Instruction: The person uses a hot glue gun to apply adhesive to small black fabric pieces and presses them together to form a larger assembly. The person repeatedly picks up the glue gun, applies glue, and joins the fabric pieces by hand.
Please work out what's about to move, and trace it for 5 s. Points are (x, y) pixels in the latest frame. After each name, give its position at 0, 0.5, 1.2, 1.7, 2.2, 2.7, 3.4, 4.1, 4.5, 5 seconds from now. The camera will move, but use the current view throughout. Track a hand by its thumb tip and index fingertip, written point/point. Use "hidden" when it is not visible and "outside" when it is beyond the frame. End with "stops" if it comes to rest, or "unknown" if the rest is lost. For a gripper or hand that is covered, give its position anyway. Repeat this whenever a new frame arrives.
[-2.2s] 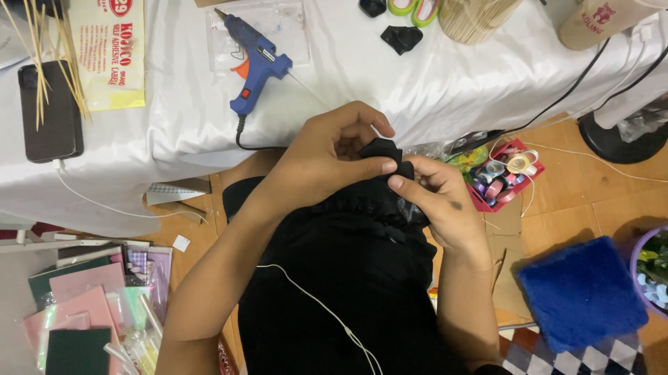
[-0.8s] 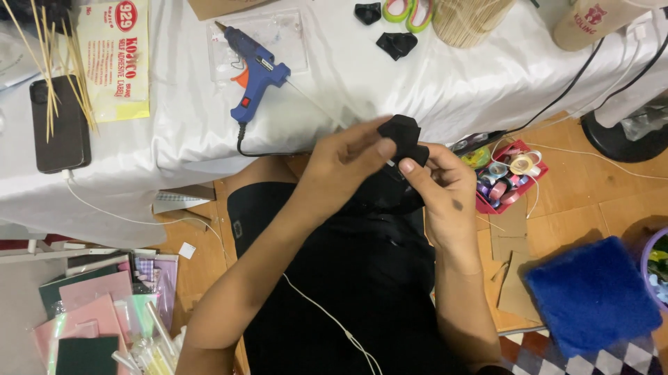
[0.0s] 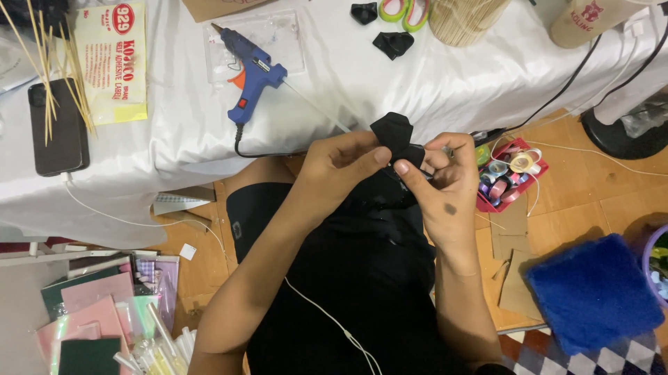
blue hot glue gun: (254, 70) (254, 70) (254, 70) (254, 70) (232, 58) (341, 178) (376, 203) (280, 109) (252, 56) (247, 65)
chain of black fabric petals: (405, 156) (415, 170) (397, 170) (411, 171) (450, 182) (436, 172) (427, 180) (457, 171) (467, 159) (465, 163)
black fabric petal: (398, 43) (398, 43) (398, 43) (398, 43) (398, 43) (398, 43) (398, 43) (398, 43) (398, 43) (387, 17)
left hand: (396, 149)/(399, 139) (406, 184)/(405, 164) (397, 177)/(393, 182) (368, 159)/(376, 158) (236, 98)/(218, 69) (349, 193)/(333, 174) (371, 201)/(363, 196) (274, 139)/(262, 112) (267, 76)/(251, 39) (387, 24)/(392, 17)
right hand: (399, 162)/(432, 147) (409, 163)/(408, 160) (400, 162)/(403, 172) (416, 158)/(412, 161) (451, 147)/(439, 143) (435, 149)/(430, 127) (409, 157)/(407, 153) (456, 148)/(447, 135) (468, 144)/(462, 121) (463, 144)/(455, 140)

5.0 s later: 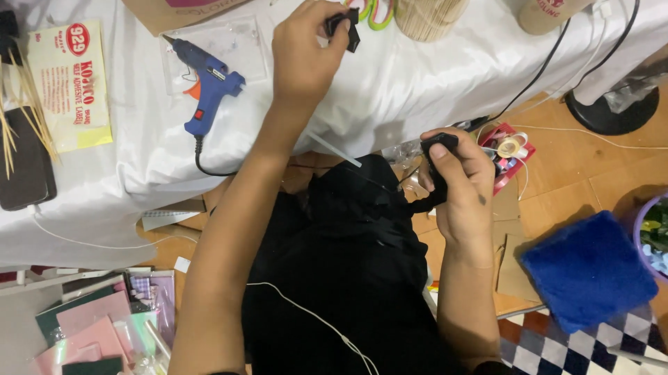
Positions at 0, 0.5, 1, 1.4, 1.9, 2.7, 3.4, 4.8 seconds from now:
chain of black fabric petals: (436, 167) (406, 174) (408, 172) (404, 172) (385, 162) (377, 180) (462, 241) (574, 164)
black fabric petal: (342, 23) (374, 156) (370, 153) (370, 153) (371, 141) hidden hidden hidden
left hand: (345, 29)/(350, 20) (383, 166)/(393, 150) (393, 163)/(401, 146) (392, 166)/(405, 135) (379, 157)/(384, 163) (315, 134)/(385, 167) (323, 237)/(355, 226) (248, 192)/(263, 240)
right hand: (433, 147)/(425, 143) (395, 163)/(388, 160) (391, 169)/(393, 162) (390, 173)/(415, 153) (391, 163)/(407, 149) (387, 152)/(383, 162) (522, 219)/(519, 220) outside

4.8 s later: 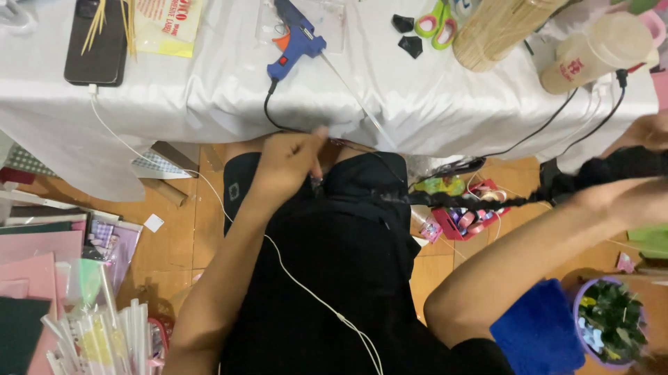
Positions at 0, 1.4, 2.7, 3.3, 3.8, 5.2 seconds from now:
blue hot glue gun: (297, 37) (379, 170) (321, 40) stops
chain of black fabric petals: (584, 177) (421, 158) (461, 158) (451, 155) (445, 157) (452, 157)
black fabric petal: (410, 46) (410, 46) (410, 46) (417, 67) (440, 121) (450, 117)
left hand: (324, 129)/(318, 177) (373, 170)/(366, 165) (402, 55)/(389, 48) (424, 65)/(419, 77) (448, 124)/(442, 118) (461, 135)/(459, 91)
right hand: outside/(666, 151) (418, 144)/(426, 134) (465, 141)/(469, 134) (449, 141)/(447, 134) (440, 137)/(444, 129) (438, 152)/(460, 139)

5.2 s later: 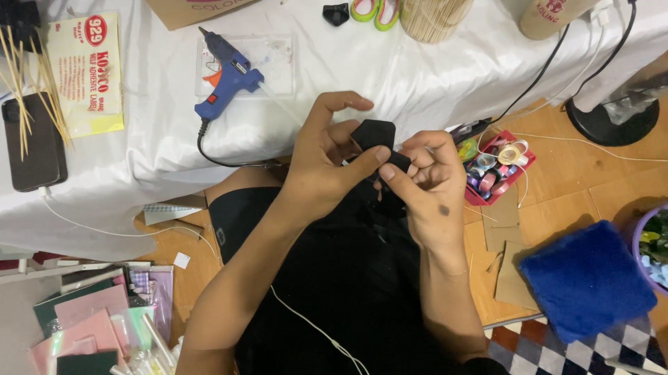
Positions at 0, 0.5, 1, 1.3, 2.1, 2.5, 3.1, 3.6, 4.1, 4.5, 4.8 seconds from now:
blue hot glue gun: (232, 74) (232, 74) (232, 74) (232, 74) (232, 68) (183, 61) (216, 101) (330, 197) (328, 195) (290, 156) (250, 79)
chain of black fabric petals: (395, 175) (381, 167) (402, 170) (398, 168) (429, 162) (404, 163) (390, 166) (389, 168) (388, 170) (397, 169) (416, 167)
left hand: (389, 156)/(373, 103) (381, 153)/(372, 168) (386, 171)/(396, 181) (384, 167)/(395, 181) (224, 107)/(207, 79) (198, 72)/(206, 64) (234, 110)/(255, 115) (339, 207)/(321, 196) (340, 206)/(318, 194) (305, 168)/(285, 152) (252, 107)/(237, 79)
right hand: (384, 166)/(406, 145) (387, 161)/(405, 131) (400, 142)/(393, 140) (398, 138)/(389, 138) (442, 138)/(428, 131) (397, 141)/(396, 139) (382, 152)/(380, 143) (379, 154)/(378, 149) (376, 152)/(375, 149) (394, 150)/(390, 142) (417, 141)/(413, 139)

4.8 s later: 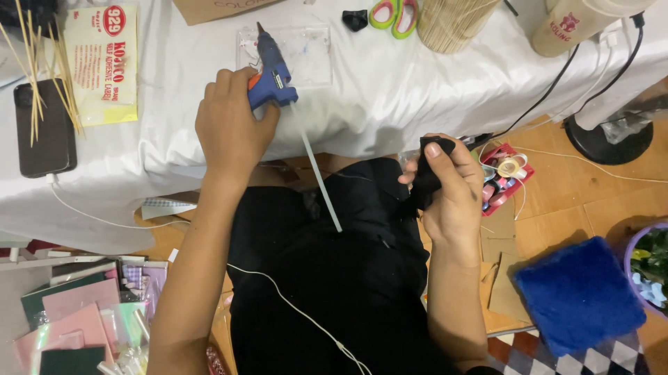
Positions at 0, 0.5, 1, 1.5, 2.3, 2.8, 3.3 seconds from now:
chain of black fabric petals: (428, 172) (448, 169) (427, 174) (422, 176) (411, 176) (414, 178) (406, 173)
black fabric petal: (355, 20) (359, 19) (363, 73) (389, 112) (388, 151) (388, 153) (386, 147)
left hand: (267, 105)/(254, 76) (340, 47)/(355, 20) (339, 72)/(359, 68) (395, 126)/(405, 106) (390, 163)/(384, 166) (400, 168)/(420, 149) (400, 174)/(401, 167)
right hand: (431, 146)/(426, 144) (453, 144)/(449, 140) (418, 154)/(412, 155) (411, 156)/(406, 157) (393, 171)/(396, 186) (398, 181)/(411, 164) (395, 169)/(414, 157)

